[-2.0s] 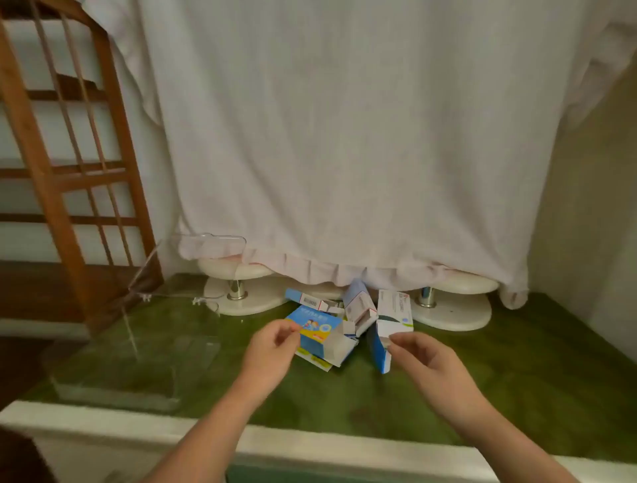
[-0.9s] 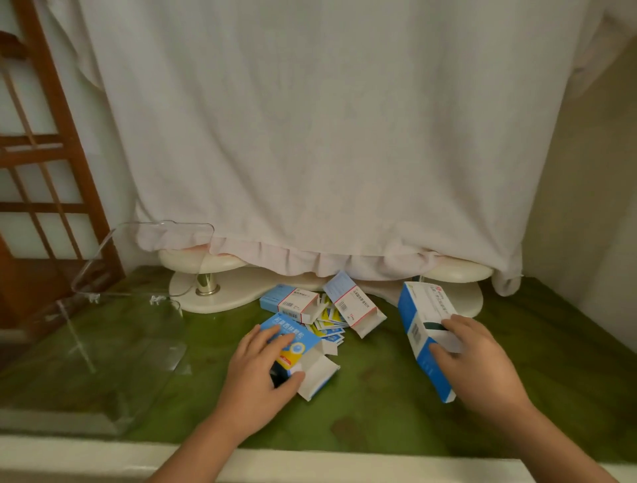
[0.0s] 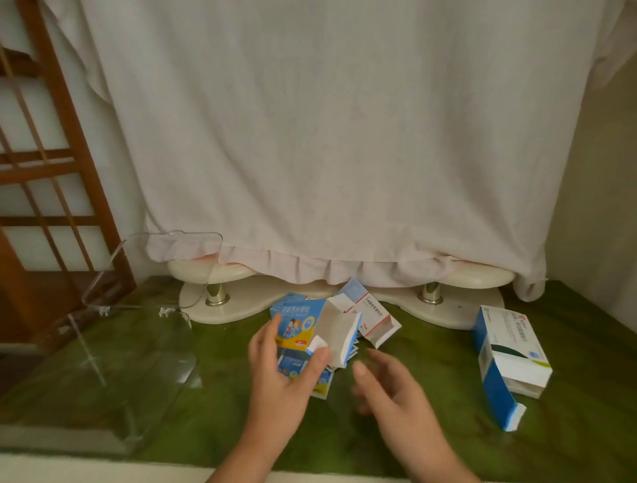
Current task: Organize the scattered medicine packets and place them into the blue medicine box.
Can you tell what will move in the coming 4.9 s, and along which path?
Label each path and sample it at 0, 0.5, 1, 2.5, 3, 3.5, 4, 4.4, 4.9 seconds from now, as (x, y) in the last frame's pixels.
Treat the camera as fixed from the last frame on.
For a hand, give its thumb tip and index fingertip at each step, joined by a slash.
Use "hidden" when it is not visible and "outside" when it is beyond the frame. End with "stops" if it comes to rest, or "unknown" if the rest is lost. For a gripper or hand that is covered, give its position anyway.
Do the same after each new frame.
blue and yellow cartoon medicine box: (302, 325) (325, 355) (315, 372) (302, 367) (293, 357) (257, 344) (273, 355) (279, 365) (275, 362)
blue and yellow twin medicine sachet: (304, 375) (304, 375) (304, 375) (304, 375) (304, 375) (293, 372) (376, 373) (377, 373) (380, 392)
left hand: (325, 357)/(285, 313) (354, 400)/(303, 319) (326, 416)/(304, 339) (315, 415)/(288, 333) (305, 404)/(279, 331) (272, 382)/(239, 323) (283, 393)/(256, 328) (285, 405)/(265, 333) (286, 400)/(259, 330)
right hand: (353, 370)/(360, 353) (375, 358)/(360, 365) (356, 370)/(352, 379) (344, 394)/(341, 326) (361, 390)/(353, 327) (296, 398)/(292, 385) (380, 387)/(376, 366) (363, 365)/(408, 341) (371, 403)/(396, 370)

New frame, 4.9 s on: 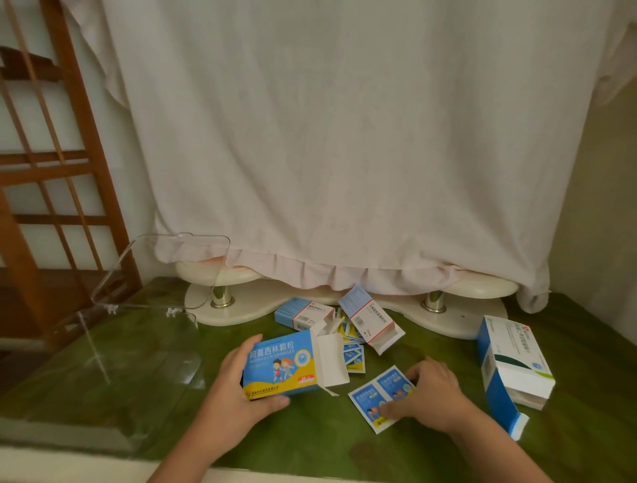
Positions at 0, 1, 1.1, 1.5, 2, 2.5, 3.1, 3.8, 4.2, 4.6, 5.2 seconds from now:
blue and yellow twin medicine sachet: (383, 398) (364, 344) (355, 345) (345, 361) (329, 367) hidden hidden hidden hidden hidden hidden
blue and yellow twin medicine sachet: (353, 359) (353, 359) (353, 359) (353, 359) (353, 359) (353, 359) (345, 369) (356, 364) (394, 350) (373, 356) (333, 359)
right hand: (374, 409)/(399, 378) (372, 354)/(383, 362) (363, 355)/(370, 362) (349, 372)/(362, 376) (343, 370)/(339, 369) (344, 376)/(334, 367) (329, 388)/(339, 376) (368, 390)/(365, 375) (411, 359)/(414, 350) (388, 360)/(399, 348) (347, 353)/(352, 345)

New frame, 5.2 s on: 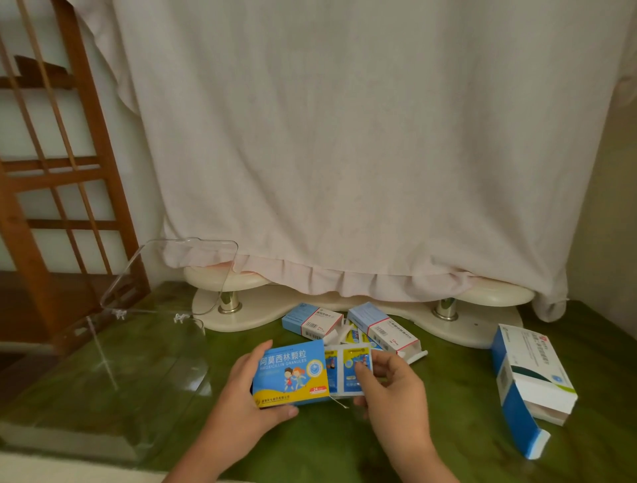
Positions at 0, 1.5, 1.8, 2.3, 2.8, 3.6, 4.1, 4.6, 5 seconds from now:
blue and yellow twin medicine sachet: hidden (362, 370) (376, 398) (391, 408) (418, 402) (342, 369) (337, 368) hidden hidden
right hand: (357, 362)/(362, 354) (350, 386)/(352, 364) (381, 414)/(377, 397) (370, 408)/(410, 367) (439, 379)/(434, 378) (352, 366)/(361, 357) (340, 375)/(346, 361) (336, 383)/(324, 375) (382, 360)/(385, 328)

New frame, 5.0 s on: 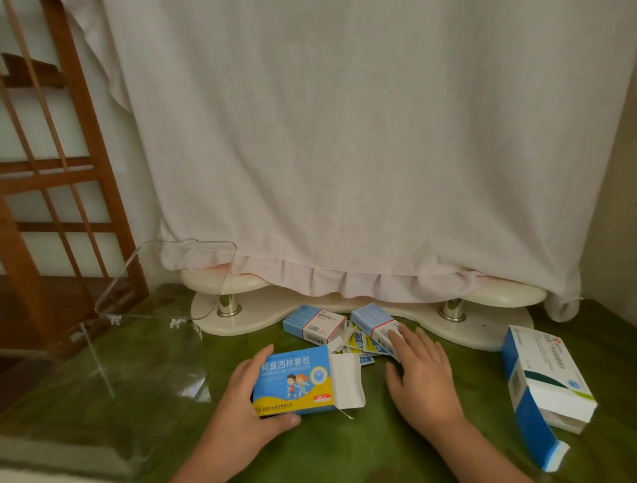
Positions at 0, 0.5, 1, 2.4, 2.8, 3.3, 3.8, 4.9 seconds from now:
slim pale blue and white medicine box: (382, 328) (428, 337) (445, 367) stops
blue and yellow twin medicine sachet: hidden hidden hidden (386, 398) (387, 394) (388, 396) (387, 390) (348, 376)
right hand: (388, 365)/(390, 331) (398, 361)/(416, 328) (323, 376)/(322, 326) (377, 417)/(378, 387) (373, 400)/(400, 361) (375, 398)/(414, 352) (384, 406)/(399, 364) (352, 373)/(357, 362)

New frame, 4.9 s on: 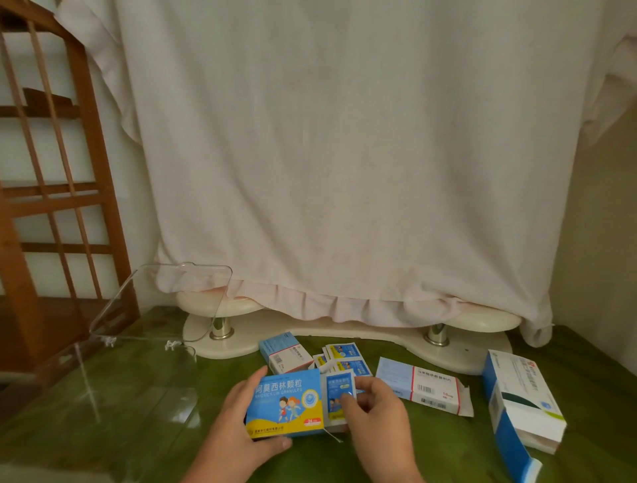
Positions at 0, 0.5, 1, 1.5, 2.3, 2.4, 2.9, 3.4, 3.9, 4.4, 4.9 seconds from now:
blue and yellow twin medicine sachet: (362, 390) (362, 390) (362, 390) (364, 400) (374, 398) (373, 393) (379, 380) (351, 397) (333, 397) hidden hidden
right hand: (341, 395)/(347, 384) (324, 402)/(327, 395) (325, 405)/(321, 398) (349, 410)/(358, 377) (371, 413)/(381, 369) (377, 409)/(392, 371) (391, 378)/(400, 366) (363, 391)/(366, 380) (337, 398)/(341, 390) (327, 404)/(325, 390) (350, 395)/(342, 390)

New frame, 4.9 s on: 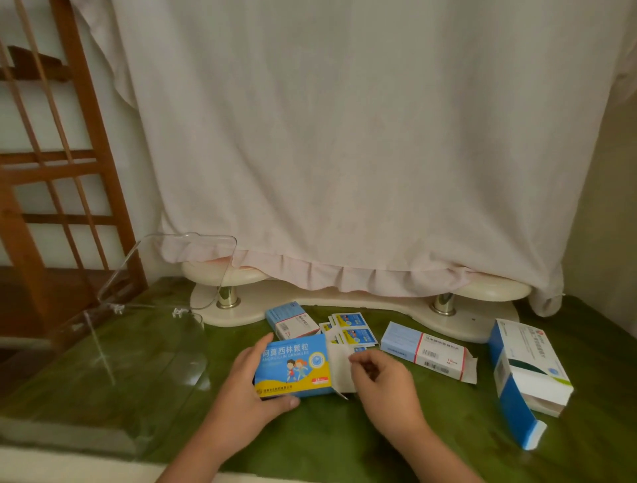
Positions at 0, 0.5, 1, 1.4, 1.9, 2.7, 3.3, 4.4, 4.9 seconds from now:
blue and yellow twin medicine sachet: (354, 330) (353, 337) (353, 335) (354, 342) (380, 340) (372, 370) (348, 370) hidden hidden
right hand: (355, 362)/(347, 358) (355, 354)/(356, 332) (352, 354)/(355, 337) (358, 360)/(358, 352) (394, 361)/(390, 347) (388, 361)/(390, 352) (359, 350)/(369, 337) (329, 378)/(329, 379) (366, 363)/(360, 366)

